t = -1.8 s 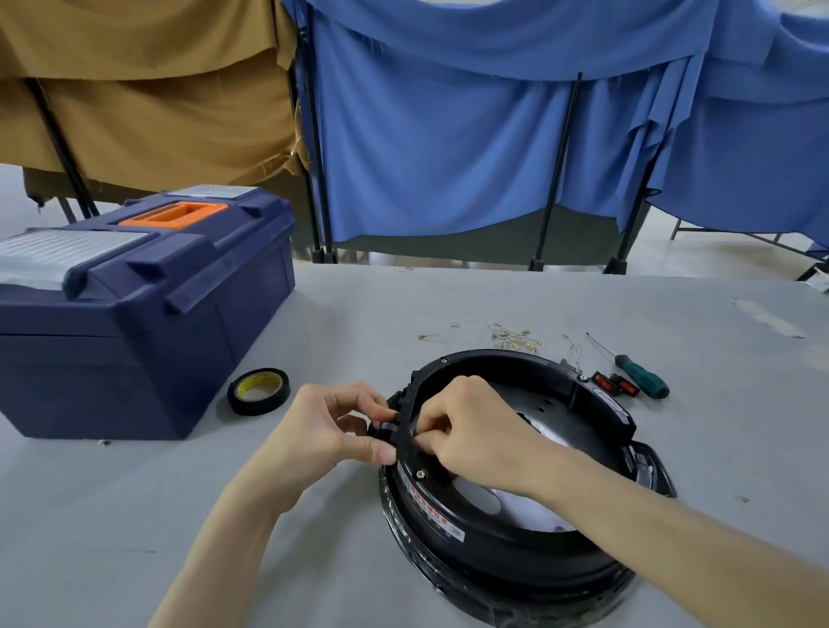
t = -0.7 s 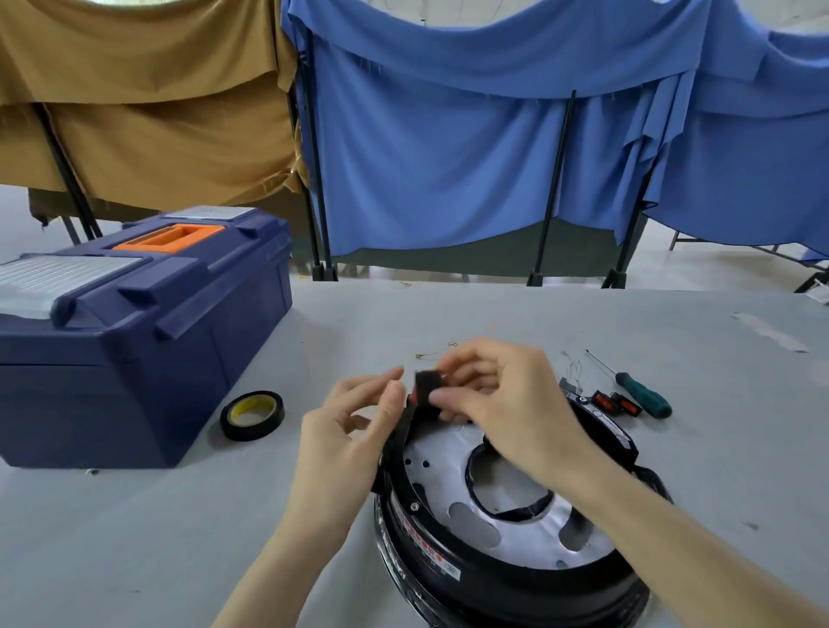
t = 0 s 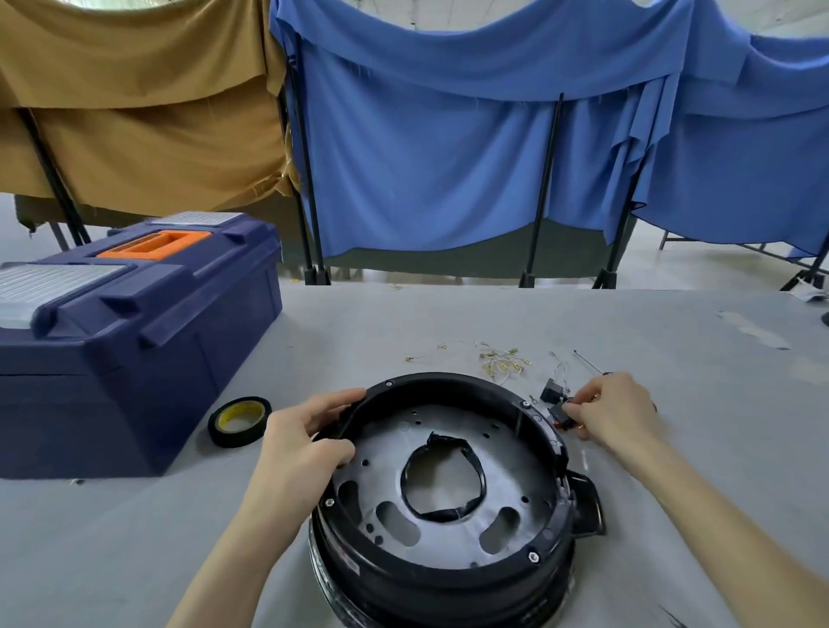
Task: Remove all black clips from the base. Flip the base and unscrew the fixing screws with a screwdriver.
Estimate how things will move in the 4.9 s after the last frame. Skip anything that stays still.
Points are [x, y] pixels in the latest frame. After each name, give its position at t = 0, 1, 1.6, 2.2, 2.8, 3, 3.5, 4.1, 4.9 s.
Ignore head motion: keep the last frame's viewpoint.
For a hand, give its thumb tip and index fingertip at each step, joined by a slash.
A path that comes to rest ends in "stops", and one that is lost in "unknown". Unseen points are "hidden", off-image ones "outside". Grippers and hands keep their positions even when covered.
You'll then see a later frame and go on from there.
round black base with metal plate: [444, 482] [453, 483] [453, 470] [445, 375] [454, 411] [457, 438] [472, 487] [482, 484] [482, 484]
small black and red clip: [563, 413] hidden hidden hidden hidden hidden hidden hidden [582, 404]
green-handled screwdriver: [587, 363] [587, 363] [587, 363] [587, 363] [587, 363] [587, 363] [587, 363] [587, 363] [611, 372]
left hand: [339, 462]/[374, 397] [415, 409]/[417, 391] [543, 594]/[476, 567] [404, 318]/[429, 374] [318, 382]/[363, 389] [354, 369]/[372, 375] [366, 421]/[386, 386] [376, 409]/[395, 393] [503, 449]/[513, 413]
right hand: [564, 411]/[570, 414] [514, 401]/[496, 385] [522, 358]/[520, 388] [505, 390]/[497, 368] [557, 409]/[529, 379] [555, 402]/[518, 377] [519, 401]/[486, 377] [528, 393]/[500, 376] [619, 380]/[593, 375]

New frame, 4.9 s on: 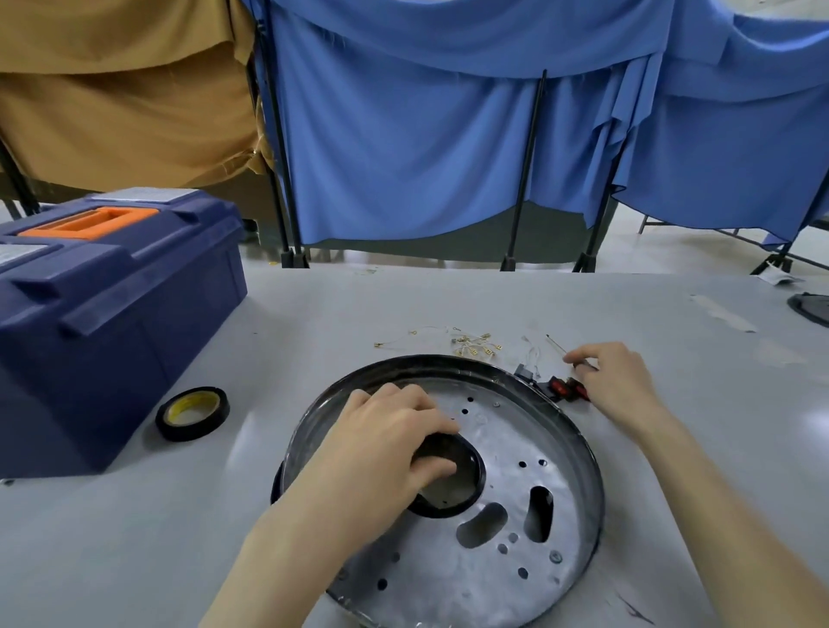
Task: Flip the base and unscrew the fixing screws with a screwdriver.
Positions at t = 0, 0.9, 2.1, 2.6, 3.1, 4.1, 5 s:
round black base with metal plate: [443, 479] [443, 479] [443, 481] [442, 482] [441, 491] [435, 499] [435, 499]
green-handled screwdriver: [580, 360] [543, 333] [551, 324] [542, 324] [508, 327] [512, 321] [510, 321]
left hand: [464, 443]/[476, 405] [453, 470]/[462, 434] [454, 469]/[463, 433] [453, 467]/[466, 406] [416, 467]/[453, 413] [495, 331]/[506, 334] [509, 329]/[499, 336]
right hand: [590, 367]/[563, 362] [548, 322]/[539, 318] [554, 270]/[551, 279] [540, 271]/[546, 274] [484, 286]/[483, 268] [483, 284]/[493, 264] [494, 287]/[485, 256]

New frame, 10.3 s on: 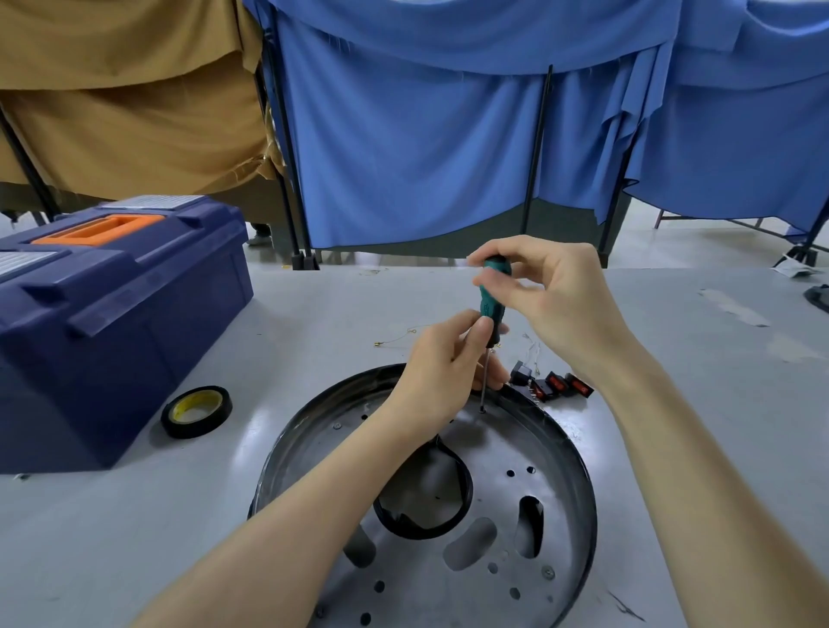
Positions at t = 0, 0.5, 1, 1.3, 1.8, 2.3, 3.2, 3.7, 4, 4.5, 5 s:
left hand: [484, 317]/[500, 336] [488, 319]/[496, 342] [498, 326]/[487, 336] [491, 323]/[495, 338] [495, 324]/[485, 342] [500, 320]/[491, 342] [485, 321]/[500, 331] [504, 330]/[490, 336] [493, 327]/[488, 337] [483, 316]/[499, 325] [480, 319]/[492, 339]
right hand: [484, 277]/[471, 260] [466, 281]/[466, 259] [467, 287]/[469, 256] [477, 283]/[469, 258] [466, 285]/[464, 260] [468, 287]/[464, 250] [478, 281]/[468, 259] [468, 287]/[468, 254] [470, 286]/[465, 256] [485, 287]/[470, 243] [481, 280]/[467, 254]

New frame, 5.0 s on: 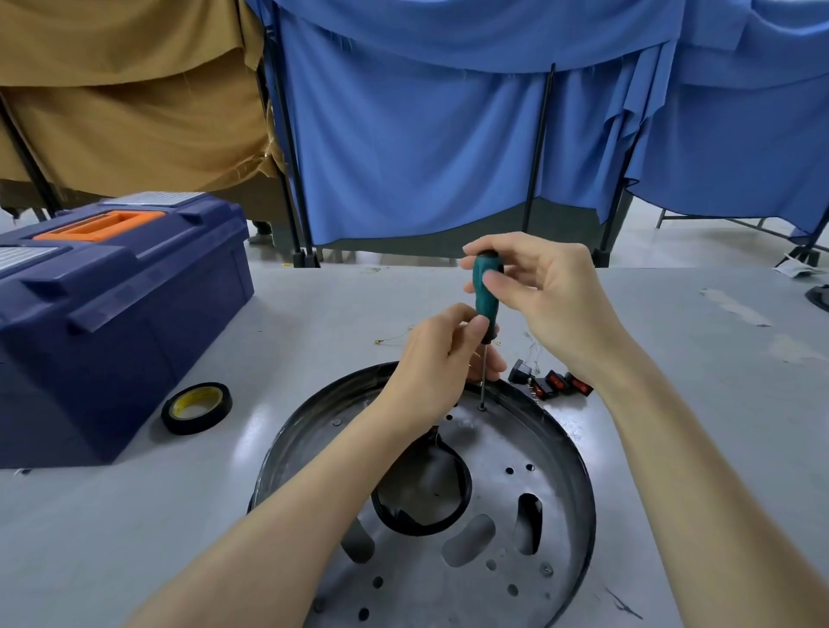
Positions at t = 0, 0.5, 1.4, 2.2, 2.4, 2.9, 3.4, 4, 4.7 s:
left hand: [480, 317]/[492, 337] [504, 327]/[483, 334] [489, 317]/[498, 319] [484, 318]/[502, 328] [500, 325]/[486, 330] [493, 317]/[492, 320] [485, 320]/[501, 334] [507, 326]/[499, 327] [512, 334]/[491, 336]
right hand: [480, 278]/[467, 251] [464, 282]/[462, 257] [482, 280]/[476, 242] [494, 277]/[481, 243] [465, 283]/[464, 256] [476, 283]/[472, 240] [496, 273]/[476, 246] [476, 282]/[472, 244] [464, 286]/[464, 263]

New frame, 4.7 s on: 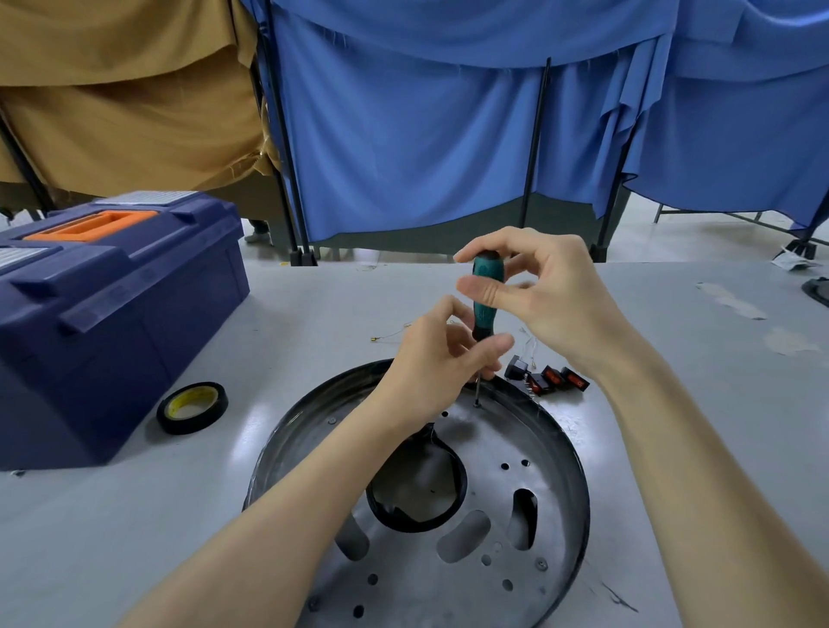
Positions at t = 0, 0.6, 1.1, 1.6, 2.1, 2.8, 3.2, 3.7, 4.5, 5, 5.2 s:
left hand: [505, 329]/[485, 332] [483, 317]/[492, 330] [507, 338]/[489, 333] [501, 325]/[491, 327] [489, 325]/[493, 336] [489, 324]/[497, 333] [483, 321]/[496, 335] [498, 334]/[485, 330] stops
right hand: [457, 281]/[457, 258] [478, 276]/[461, 252] [453, 289]/[451, 256] [478, 277]/[465, 242] [479, 280]/[465, 253] [487, 278]/[471, 249] [481, 275]/[464, 248] [456, 288]/[454, 255] [458, 289]/[457, 260] [453, 287]/[448, 256] [476, 287]/[459, 255]

